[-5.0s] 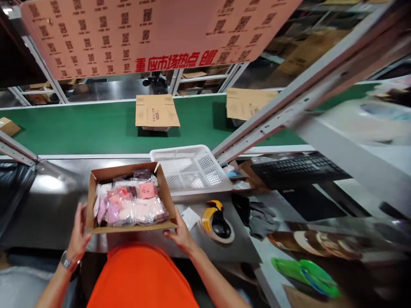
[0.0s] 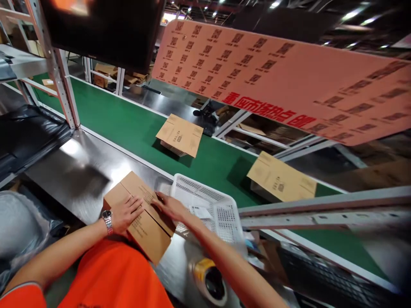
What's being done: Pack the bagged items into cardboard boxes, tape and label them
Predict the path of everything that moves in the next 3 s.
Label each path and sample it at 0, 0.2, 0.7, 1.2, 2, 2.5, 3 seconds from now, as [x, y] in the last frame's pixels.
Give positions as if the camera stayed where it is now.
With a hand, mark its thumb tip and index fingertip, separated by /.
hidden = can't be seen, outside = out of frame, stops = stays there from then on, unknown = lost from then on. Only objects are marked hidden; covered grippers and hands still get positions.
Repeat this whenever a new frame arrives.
yellow tape dispenser with tape roll: [209, 281] [209, 281] [209, 281] [209, 279] [210, 277] [221, 275] [155, 215]
right hand: [154, 196]/[155, 188] [158, 161]/[158, 157] [142, 188]/[146, 188] [150, 218]/[156, 203] [192, 264]/[214, 272] [242, 286]/[238, 267] [170, 212]/[162, 210]

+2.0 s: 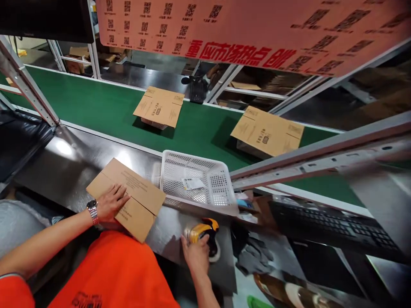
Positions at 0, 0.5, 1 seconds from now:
yellow tape dispenser with tape roll: [205, 239] [213, 236] [143, 196]
right hand: [185, 231]/[207, 234] [223, 243]/[223, 226] [147, 190]/[143, 190]

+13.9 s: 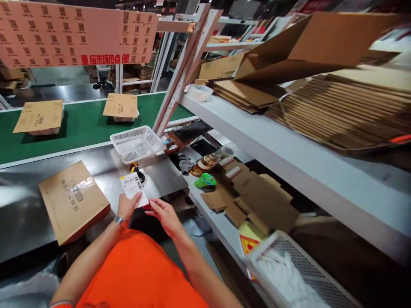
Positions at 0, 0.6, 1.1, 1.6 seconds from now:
white shipping label: [134, 189] [163, 198] [180, 210] [188, 216]
left hand: [140, 191]/[140, 193] [170, 198]/[163, 198] [188, 211]/[179, 211] [191, 216]/[174, 207]
right hand: [150, 202]/[146, 203] [184, 213]/[175, 212] [208, 226]/[194, 223] [214, 228]/[199, 228]

